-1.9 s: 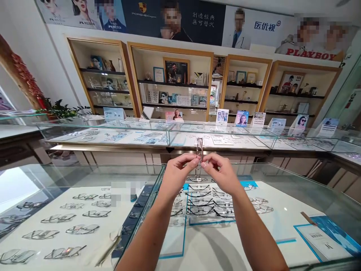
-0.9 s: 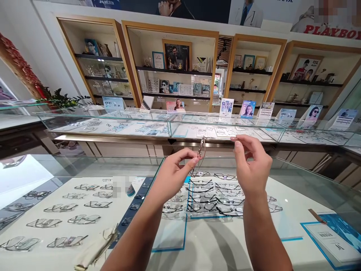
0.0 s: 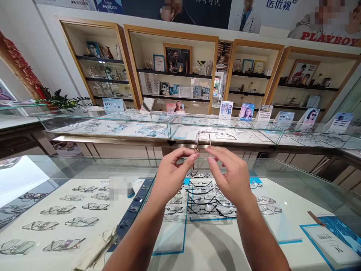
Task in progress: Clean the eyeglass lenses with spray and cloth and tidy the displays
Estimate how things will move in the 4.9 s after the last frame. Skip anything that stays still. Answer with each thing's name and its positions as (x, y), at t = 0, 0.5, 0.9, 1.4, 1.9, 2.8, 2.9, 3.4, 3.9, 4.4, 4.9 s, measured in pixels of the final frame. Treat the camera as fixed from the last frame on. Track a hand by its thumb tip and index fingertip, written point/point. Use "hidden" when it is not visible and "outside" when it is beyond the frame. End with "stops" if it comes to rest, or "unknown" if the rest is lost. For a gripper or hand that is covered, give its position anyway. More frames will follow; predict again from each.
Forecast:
thin metal-framed eyeglasses: (198, 151) (178, 146) (198, 151) (196, 158) (186, 169) (204, 158) (208, 155) (202, 156) (191, 161) (197, 157) (204, 151)
small white spray bottle: (130, 190) (130, 190) (130, 190) (130, 190) (130, 190) (146, 160) (161, 152) (176, 162) (178, 161) (183, 163) (190, 169)
left hand: (198, 156)/(198, 157) (181, 144)/(181, 146) (200, 155)/(199, 158) (199, 163)/(198, 165) (181, 182)/(188, 174) (157, 161)/(149, 157) (171, 156)/(163, 148) (165, 142)/(178, 170) (180, 146)/(183, 171) (183, 149)/(186, 171) (194, 155)/(188, 178)
right hand: (211, 160)/(202, 151) (214, 160)/(211, 158) (204, 166)/(202, 150) (194, 170)/(191, 165) (184, 177)/(181, 179) (203, 163)/(200, 170) (207, 161)/(203, 167) (201, 159)/(198, 168) (191, 163)/(187, 174) (199, 156)/(193, 165) (207, 149)/(201, 155)

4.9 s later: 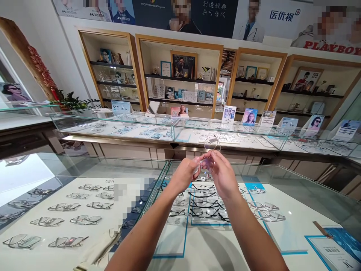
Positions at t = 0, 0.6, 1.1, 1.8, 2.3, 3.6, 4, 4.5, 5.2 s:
thin metal-framed eyeglasses: (209, 153) (209, 153) (208, 154) (210, 154) (213, 162) (209, 164) (206, 163) (206, 157) (205, 157)
small white spray bottle: (195, 170) (153, 155) (148, 168) (148, 171) stops
beige cleaning cloth: (100, 248) (100, 248) (100, 248) hidden hidden (155, 195) (194, 154) (196, 152) (202, 151)
left hand: (200, 156)/(193, 179) (158, 156)/(154, 154) (153, 172)/(150, 168) (153, 153)/(137, 144) (131, 221)/(136, 218) (143, 187)/(150, 179) (181, 149)/(191, 143) (187, 150)/(195, 142) (194, 151)/(201, 153)
right hand: (212, 152)/(206, 157) (212, 152)/(206, 157) (210, 153)/(205, 159) (214, 152)/(208, 157) (215, 156)/(211, 161) (212, 161)/(206, 168) (207, 162)/(201, 172) (204, 158)/(199, 168) (206, 155)/(202, 162)

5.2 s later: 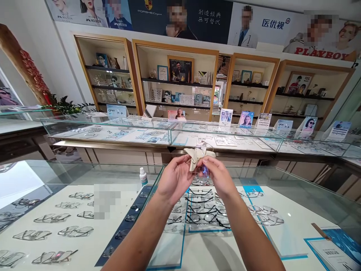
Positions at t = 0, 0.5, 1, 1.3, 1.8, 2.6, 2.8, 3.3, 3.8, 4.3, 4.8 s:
thin metal-framed eyeglasses: (201, 162) (200, 164) (197, 166) (208, 157) (209, 156) (196, 164) (197, 163) (195, 166) (195, 166) (195, 164) (197, 161)
beige cleaning cloth: (197, 156) (198, 156) (197, 160) (194, 162) (194, 165) (192, 160) (193, 161) (193, 160) (195, 161) (198, 160) (200, 157)
left hand: (189, 156)/(197, 157) (196, 154)/(194, 162) (193, 152)/(193, 163) (194, 154)/(197, 160) (194, 154)/(197, 158) (194, 156)/(194, 167) (196, 157)/(196, 163) (194, 155)/(191, 160) (201, 159)/(198, 160) (196, 155)/(199, 160) (198, 158)/(201, 157)
right hand: (202, 159)/(198, 167) (197, 164)/(194, 173) (193, 166)/(189, 178) (209, 155)/(204, 161) (211, 154)/(204, 160) (195, 166)/(193, 176) (195, 165)/(194, 175) (192, 168)/(190, 178) (191, 169)/(197, 180) (195, 164)/(197, 177) (197, 163)/(199, 175)

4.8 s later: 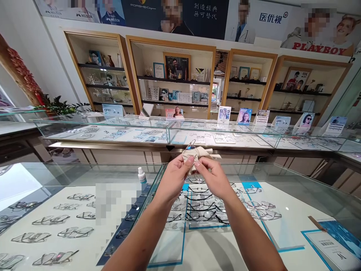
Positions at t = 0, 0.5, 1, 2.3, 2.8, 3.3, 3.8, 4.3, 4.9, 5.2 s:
beige cleaning cloth: (197, 156) (195, 158) (192, 158) (191, 158) (191, 158) (192, 154) (190, 158) stops
left hand: (196, 157)/(198, 155) (195, 159)/(196, 153) (194, 156)/(192, 156) (187, 153)/(190, 160) (192, 155)/(192, 158) (195, 159)/(194, 149) (186, 152)/(189, 158) (194, 155)/(192, 153) (196, 157)/(194, 153) (190, 153)/(191, 156)
right hand: (195, 162)/(197, 173) (194, 166)/(194, 178) (191, 167)/(189, 179) (192, 168)/(191, 182) (193, 166)/(192, 178) (196, 164)/(195, 169) (192, 167)/(191, 175) (191, 166)/(190, 175) (193, 166)/(192, 174) (191, 168)/(191, 176)

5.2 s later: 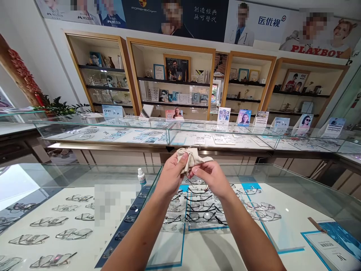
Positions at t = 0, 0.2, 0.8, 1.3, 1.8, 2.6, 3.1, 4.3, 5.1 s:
thin metal-framed eyeglasses: (191, 165) (195, 165) (196, 164) (194, 163) (207, 153) (202, 154) stops
beige cleaning cloth: (191, 157) (192, 157) (193, 156) (192, 156) (202, 170) (199, 170) (201, 172) stops
left hand: (190, 154)/(191, 157) (196, 161)/(197, 155) (194, 158)/(196, 155) (187, 151)/(192, 156) (200, 159)/(205, 167) (203, 163)/(203, 168) (210, 171)/(208, 167) (203, 163)/(202, 170) (211, 171)/(208, 168)
right hand: (191, 169)/(191, 177) (195, 168)/(195, 175) (197, 165)/(195, 172) (195, 164)/(193, 171) (211, 152)/(207, 155) (203, 156)/(198, 158) (206, 155)/(201, 159) (203, 158)/(204, 160) (206, 155)/(205, 160)

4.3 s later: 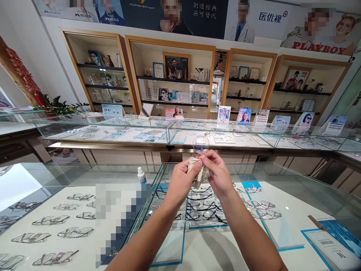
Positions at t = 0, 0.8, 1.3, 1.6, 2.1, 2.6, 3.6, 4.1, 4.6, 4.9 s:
thin metal-framed eyeglasses: (201, 154) (202, 153) (203, 152) (201, 153) (202, 153) (208, 151) (211, 152) (210, 152) (211, 153) (215, 150)
beige cleaning cloth: (199, 171) (201, 171) (202, 171) (199, 171) (199, 170) (205, 171) (193, 164) (177, 171) (191, 163) (209, 160)
left hand: (203, 162)/(201, 169) (210, 170)/(207, 167) (204, 162)/(207, 165) (201, 160)/(200, 170) (208, 168)/(205, 168) (206, 166)/(212, 161) (188, 154)/(191, 161) (173, 151)/(174, 169) (188, 158)/(192, 149) (207, 172)/(213, 152)
right hand: (202, 157)/(203, 159) (205, 154)/(205, 159) (207, 153)/(207, 156) (203, 157)/(203, 159) (203, 157)/(203, 160) (212, 150)/(212, 154) (217, 150)/(216, 153) (215, 151)/(214, 156) stops

